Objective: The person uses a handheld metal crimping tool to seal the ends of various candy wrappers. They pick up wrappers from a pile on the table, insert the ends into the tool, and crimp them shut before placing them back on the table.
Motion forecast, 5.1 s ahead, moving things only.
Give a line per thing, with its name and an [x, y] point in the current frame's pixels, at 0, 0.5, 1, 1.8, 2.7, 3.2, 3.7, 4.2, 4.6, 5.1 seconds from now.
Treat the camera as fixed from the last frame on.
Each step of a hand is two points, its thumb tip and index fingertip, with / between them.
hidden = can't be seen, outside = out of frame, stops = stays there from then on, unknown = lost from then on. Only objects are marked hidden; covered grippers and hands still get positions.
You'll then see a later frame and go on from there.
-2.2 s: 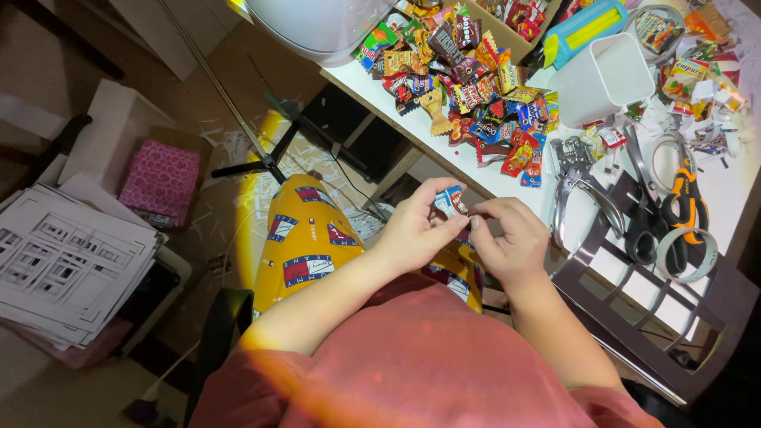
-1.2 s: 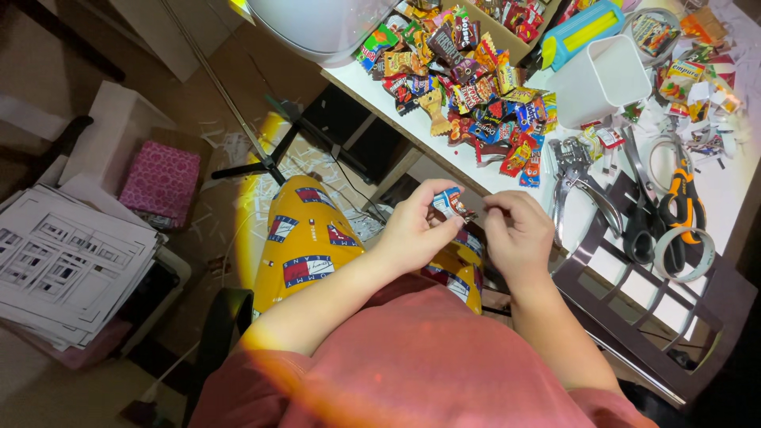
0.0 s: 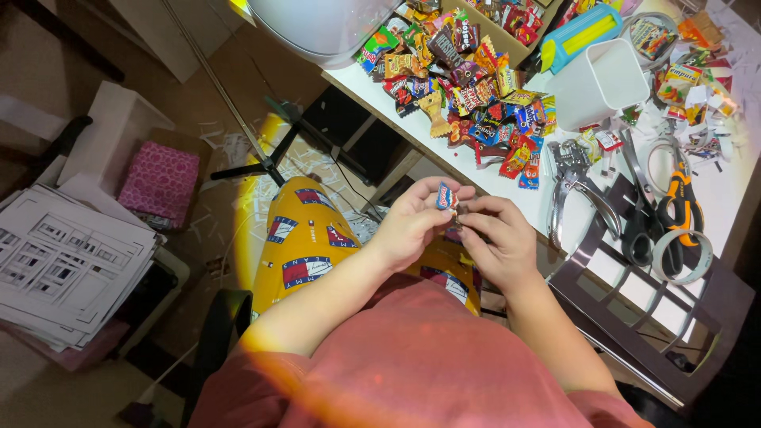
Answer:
metal crimping pliers: [574, 184] [574, 184] [573, 175] [570, 174] [571, 212] [479, 235] [460, 249] [467, 253] [477, 261] [475, 262]
blue and brown candy wrapper: [448, 200] [452, 205] [451, 202] [448, 197] [422, 187] [425, 178] [415, 172] [419, 176] [420, 177] [426, 183]
left hand: [451, 213]/[457, 186] [453, 213]/[455, 179] [451, 208]/[456, 180] [447, 204]/[452, 178] [434, 187]/[437, 166] [423, 175]/[439, 161] [409, 169]/[428, 153] [417, 174]/[433, 159] [417, 174]/[434, 161] [422, 179]/[441, 167]
right hand: [460, 224]/[458, 216] [522, 201]/[563, 174] [534, 198]/[589, 166] [538, 210]/[593, 168] [592, 243]/[511, 184] [531, 270]/[448, 223] [513, 292]/[433, 241] [516, 294]/[435, 241] [521, 304]/[442, 241] [524, 301]/[440, 247]

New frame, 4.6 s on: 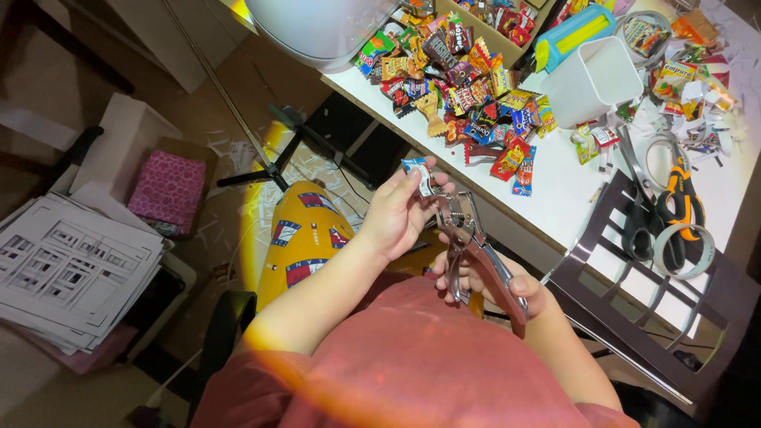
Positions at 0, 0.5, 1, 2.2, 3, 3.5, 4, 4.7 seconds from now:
left hand: [417, 172]/[433, 159] [421, 176]/[440, 164] [420, 178]/[440, 165] [425, 181]/[439, 167] [427, 182]/[439, 167] [434, 182]/[435, 181] [427, 177]/[425, 182] [427, 186]/[435, 170]
right hand: [520, 296]/[442, 237] [523, 293]/[440, 243] [518, 288]/[438, 237] [511, 288]/[437, 237] [512, 287]/[438, 238] [531, 259]/[432, 253] [527, 253]/[430, 254] [512, 273]/[428, 249]

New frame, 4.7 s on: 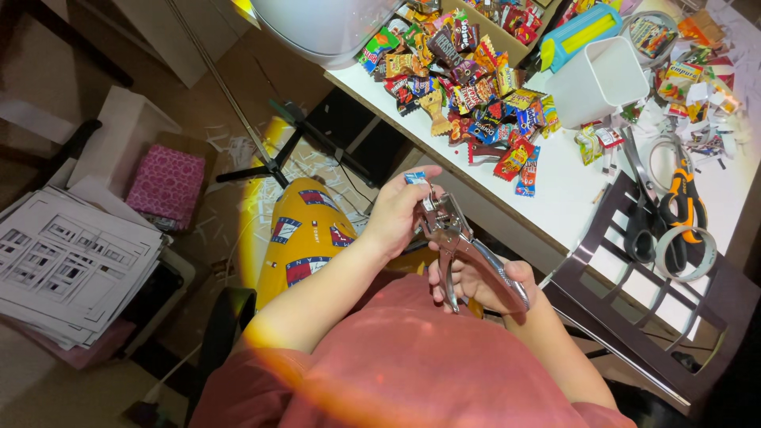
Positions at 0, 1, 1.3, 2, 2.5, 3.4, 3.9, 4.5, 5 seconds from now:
metal crimping pliers: [455, 239] [450, 234] [451, 234] [449, 234] [453, 236] [450, 226] [445, 223] [447, 224] [451, 220]
blue and brown candy wrapper: [420, 187] [414, 184] [415, 184] [416, 183] [417, 186] [426, 171] [421, 173] [433, 178] [444, 168]
left hand: [429, 184]/[438, 168] [420, 182]/[431, 163] [423, 186]/[431, 164] [422, 182]/[430, 164] [424, 186]/[431, 165] [472, 245]/[470, 224] [478, 252]/[466, 193] [473, 259]/[472, 219] [470, 253]/[457, 206]
right hand: [514, 273]/[430, 248] [497, 266]/[431, 241] [503, 267]/[428, 241] [500, 268]/[433, 248] [510, 263]/[428, 244] [480, 274]/[446, 236] [435, 283]/[444, 216] [438, 278]/[431, 247] [443, 282]/[438, 247]

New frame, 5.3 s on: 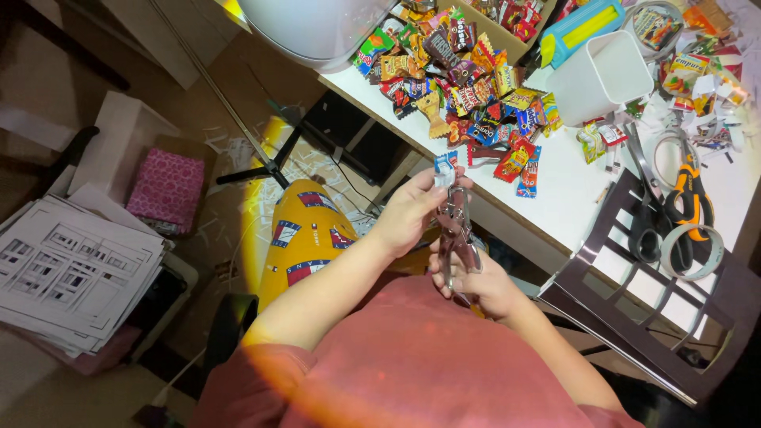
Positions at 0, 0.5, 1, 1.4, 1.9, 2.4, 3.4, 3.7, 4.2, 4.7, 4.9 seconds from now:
metal crimping pliers: [457, 231] [464, 225] [563, 207] [579, 177] [570, 167] [567, 162] [568, 161] [564, 168] stops
blue and brown candy wrapper: [446, 170] [430, 167] [510, 129] [515, 131] [522, 134] stops
red and yellow candy wrapper: [612, 133] [612, 133] [612, 133] [612, 133] [612, 133] [612, 133] [612, 133] [612, 133] [612, 142] [621, 161] [589, 192]
left hand: [445, 190]/[460, 170] [435, 180]/[451, 163] [506, 156]/[495, 122] [538, 131]/[529, 85] [501, 126]/[508, 101] [505, 133]/[507, 109] [505, 131]/[507, 122] [507, 134]/[507, 121] [512, 138]/[510, 123] [507, 137]/[507, 124] [504, 132]/[511, 118]
right hand: [453, 290]/[433, 245] [519, 278]/[429, 241] [535, 257]/[556, 204] [545, 226]/[603, 181] [537, 203]/[593, 177] [530, 194]/[562, 172] [561, 181]/[588, 165] [560, 196]/[582, 177] [608, 153]/[617, 136] [630, 182]/[632, 178] [600, 205]/[601, 206]

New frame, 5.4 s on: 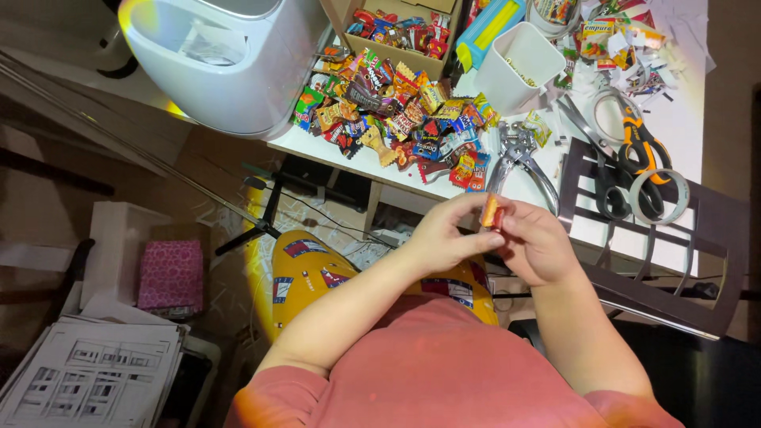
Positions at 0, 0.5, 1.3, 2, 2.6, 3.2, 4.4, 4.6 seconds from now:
metal crimping pliers: [517, 158] [516, 155] [535, 192] [425, 243] [424, 238] [427, 233] [423, 232] [419, 228]
red and yellow candy wrapper: [492, 214] [406, 218] [383, 193] [381, 179] [393, 191] [400, 193] [398, 189] [389, 186]
left hand: [504, 242]/[505, 198] [411, 219]/[417, 208] [375, 186]/[396, 184] [372, 159]/[401, 183] [398, 172]/[406, 190] [404, 176]/[416, 200] [403, 179]/[406, 200] [397, 174]/[404, 196]
right hand: [504, 223]/[494, 208] [477, 207]/[530, 162] [575, 264]/[503, 185] [476, 289]/[395, 238] [469, 282]/[400, 236] [483, 258]/[395, 239] [468, 262]/[402, 244] [458, 259]/[411, 247]

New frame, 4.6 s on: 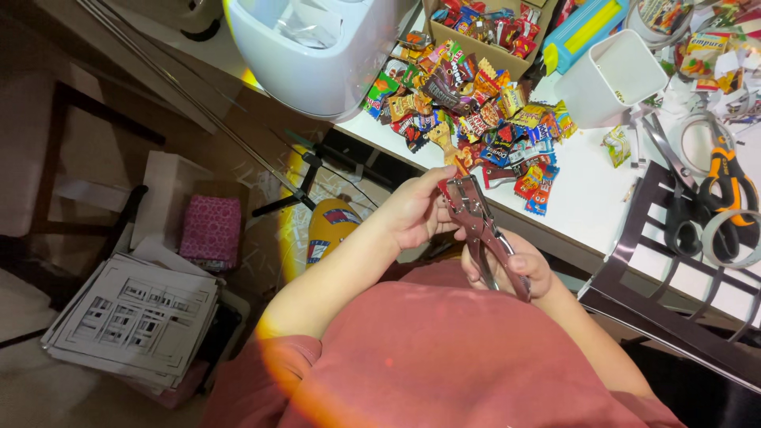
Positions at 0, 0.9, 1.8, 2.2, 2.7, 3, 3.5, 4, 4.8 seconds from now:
metal crimping pliers: [478, 226] [506, 238] [612, 195] [599, 174] stops
red and yellow candy wrapper: [453, 177] [473, 194] [454, 175] [451, 178] [445, 185] [434, 192] [424, 184] [429, 184] [442, 191]
left hand: [462, 165]/[463, 189] [479, 186]/[482, 202] [454, 190]/[463, 160] [454, 195]/[452, 164] [451, 203]/[447, 174] [442, 209]/[437, 180] [434, 199]/[426, 165] [441, 199]/[432, 167] [451, 206]/[447, 173]
right hand: [514, 263]/[463, 243] [550, 275]/[462, 235] [594, 227]/[631, 181] [573, 198]/[616, 172] [619, 139]/[638, 106] [624, 79]/[599, 83] [586, 104]/[595, 91] [617, 74]/[618, 60] [479, 178]/[480, 174]

